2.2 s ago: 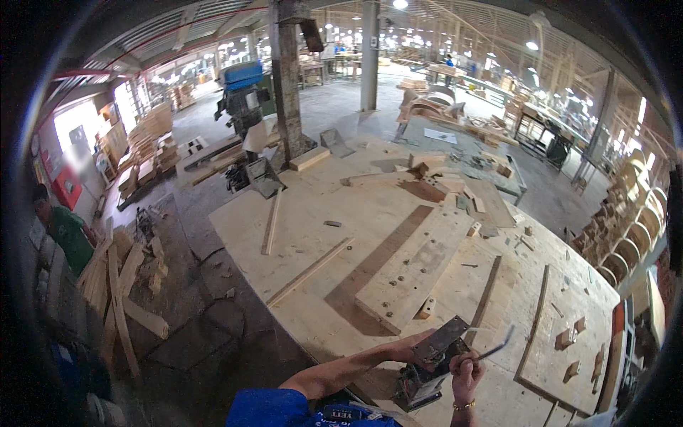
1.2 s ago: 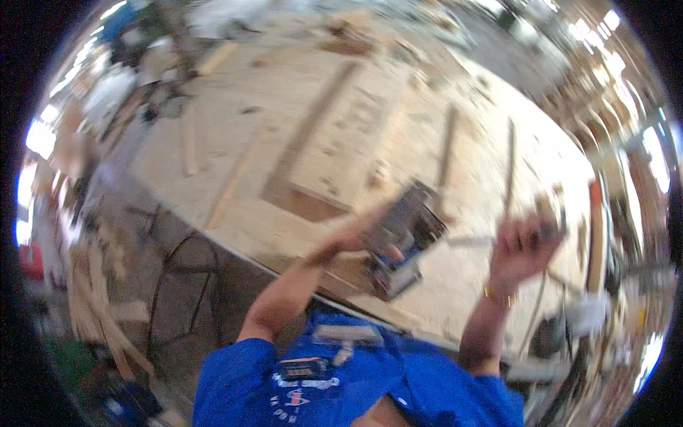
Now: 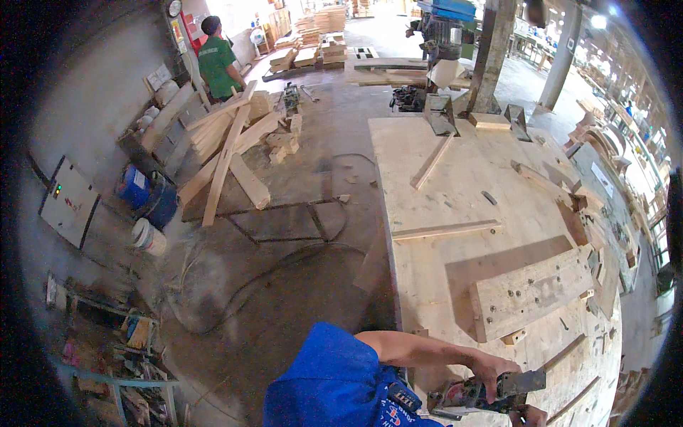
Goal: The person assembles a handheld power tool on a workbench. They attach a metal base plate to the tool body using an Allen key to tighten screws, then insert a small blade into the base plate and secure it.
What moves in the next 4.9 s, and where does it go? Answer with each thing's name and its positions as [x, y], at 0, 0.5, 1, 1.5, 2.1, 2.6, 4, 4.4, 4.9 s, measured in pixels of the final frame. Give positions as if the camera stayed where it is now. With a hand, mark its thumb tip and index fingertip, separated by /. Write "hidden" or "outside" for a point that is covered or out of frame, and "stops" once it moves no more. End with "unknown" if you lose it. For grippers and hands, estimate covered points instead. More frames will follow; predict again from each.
blue and silver pneumatic tool with metal base plate: [486, 395] [481, 399] [489, 391] [483, 395] [485, 395] [483, 395] [484, 404] [495, 401] [469, 426]
large silver Allen key: hidden hidden [525, 416] hidden hidden [539, 416] hidden hidden hidden
left hand: [486, 403]/[515, 388] [484, 402]/[513, 384] [479, 399]/[514, 377] [477, 405]/[511, 386] [486, 405]/[510, 393] [479, 402]/[513, 383] [469, 412]/[512, 391] [474, 417]/[510, 395] outside/[491, 408]
right hand: [517, 411]/[517, 408] [513, 413]/[512, 417] [517, 415]/[523, 408] [504, 410]/[505, 400] [503, 414]/[510, 402] [502, 410]/[509, 398] outside outside outside

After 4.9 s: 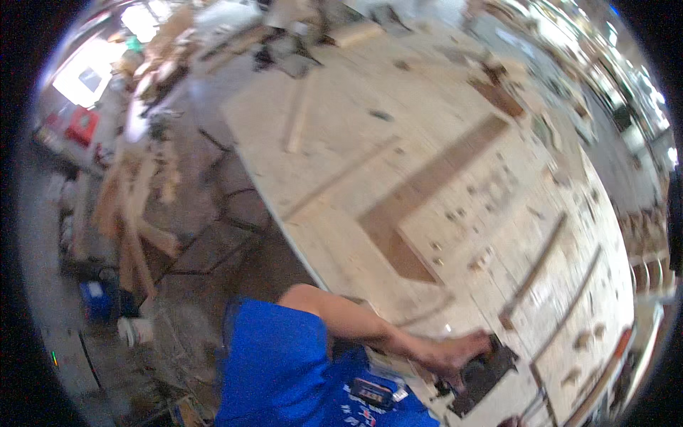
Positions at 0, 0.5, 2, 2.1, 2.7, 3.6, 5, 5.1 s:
blue and silver pneumatic tool with metal base plate: [470, 380] [487, 363] [485, 331] [486, 330] [454, 329] [472, 325] [518, 371] [521, 367]
large silver Allen key: hidden hidden hidden hidden [497, 366] hidden [578, 354] [583, 373]
left hand: [451, 392]/[488, 352] [466, 371]/[494, 342] [501, 324]/[484, 298] [500, 324]/[482, 297] [458, 335]/[446, 309] [479, 326]/[466, 299] [526, 348]/[541, 318] [530, 347]/[545, 319]
right hand: [513, 419]/[504, 423] [481, 378]/[483, 369] [490, 361]/[486, 356] [490, 361]/[486, 355] [492, 364]/[487, 359] [493, 363]/[497, 354] [570, 359]/[573, 354] [574, 380]/[576, 372]

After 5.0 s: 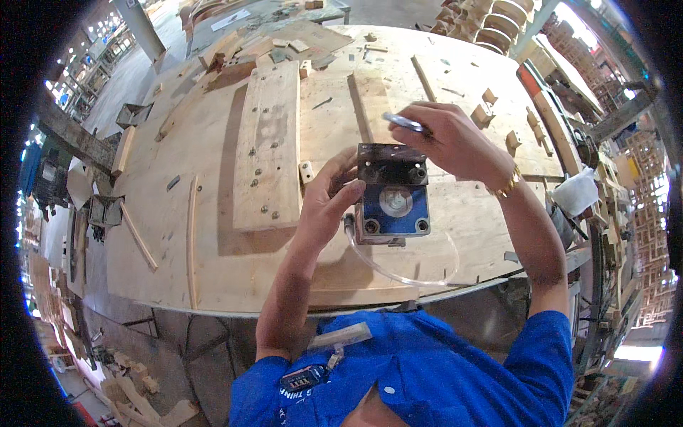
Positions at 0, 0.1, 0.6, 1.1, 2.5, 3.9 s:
blue and silver pneumatic tool with metal base plate: [392, 200] [391, 194] [396, 201] [402, 215] [399, 214] [393, 204]
large silver Allen key: [406, 124] [437, 123] [432, 171] hidden [446, 166] [439, 158]
left hand: [356, 183]/[351, 152] [363, 178]/[358, 148] [383, 166]/[371, 160] [434, 178]/[419, 167] [430, 165]/[414, 148] [428, 162]/[401, 145]
right hand: [398, 136]/[406, 130] [431, 138]/[436, 132] [444, 168]/[441, 176] [446, 170]/[456, 184] [458, 180]/[458, 166] [452, 184]/[454, 159]

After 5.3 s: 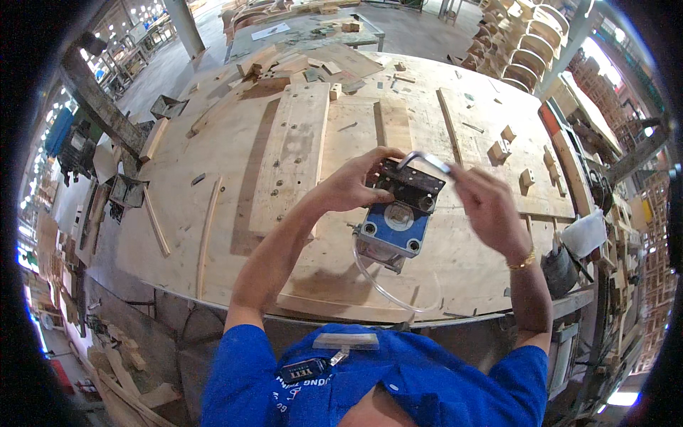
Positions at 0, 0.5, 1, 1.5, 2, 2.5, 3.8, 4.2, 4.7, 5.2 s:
large silver Allen key: [429, 160] [413, 183] [408, 189] [443, 176] [447, 160] [448, 170] [331, 152] [373, 151] [435, 139] [440, 135]
left hand: [395, 202]/[402, 160] [397, 201]/[400, 162] [408, 189]/[398, 169] [421, 151]/[405, 145] [426, 160]/[411, 155] [398, 194]/[390, 164] [412, 176]/[395, 138] [410, 178]/[405, 165] stops
right hand: [459, 189]/[453, 172] [442, 200]/[436, 194] [439, 215]/[431, 199] [309, 372]/[309, 344] [494, 142]/[496, 149] [439, 166]/[439, 163] [388, 154]/[382, 147] [418, 140]/[417, 138] [478, 96]/[470, 96] [474, 100]/[467, 100]

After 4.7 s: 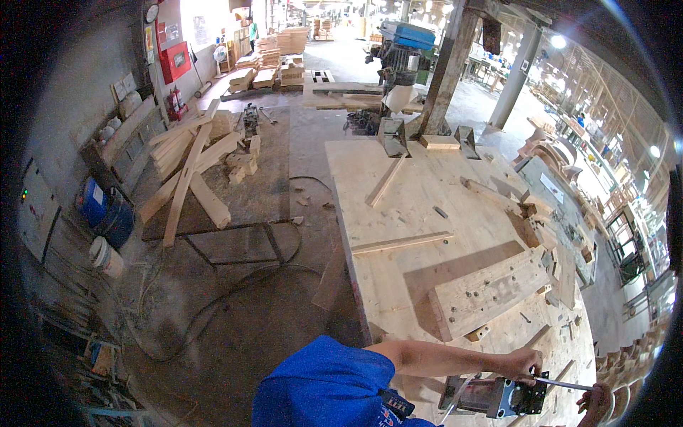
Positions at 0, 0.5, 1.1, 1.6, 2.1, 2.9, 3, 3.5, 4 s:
large silver Allen key: [562, 384] [565, 385] [576, 368] [578, 366] [578, 372] [578, 367] stops
right hand: [598, 387]/[595, 383] [594, 386]/[592, 383] [575, 359]/[578, 358] [564, 360]/[563, 356] [562, 370]/[562, 369] [563, 366]/[563, 362] [563, 367]/[563, 361] [567, 365]/[561, 365] [569, 367]/[564, 363]

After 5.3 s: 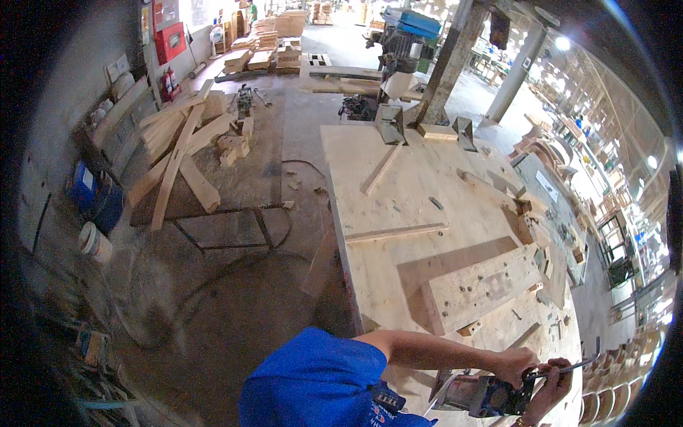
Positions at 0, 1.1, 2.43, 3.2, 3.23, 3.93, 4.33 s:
blue and silver pneumatic tool with metal base plate: [482, 394] [484, 411] [486, 395] stops
large silver Allen key: [571, 367] [591, 425] [560, 408] stops
left hand: [515, 387]/[525, 372] [516, 406]/[523, 392] [514, 382]/[525, 376] [518, 385]/[529, 376] stops
right hand: [557, 364]/[555, 362] [588, 418]/[593, 411] [542, 403]/[551, 397] [556, 407]/[553, 403] stops

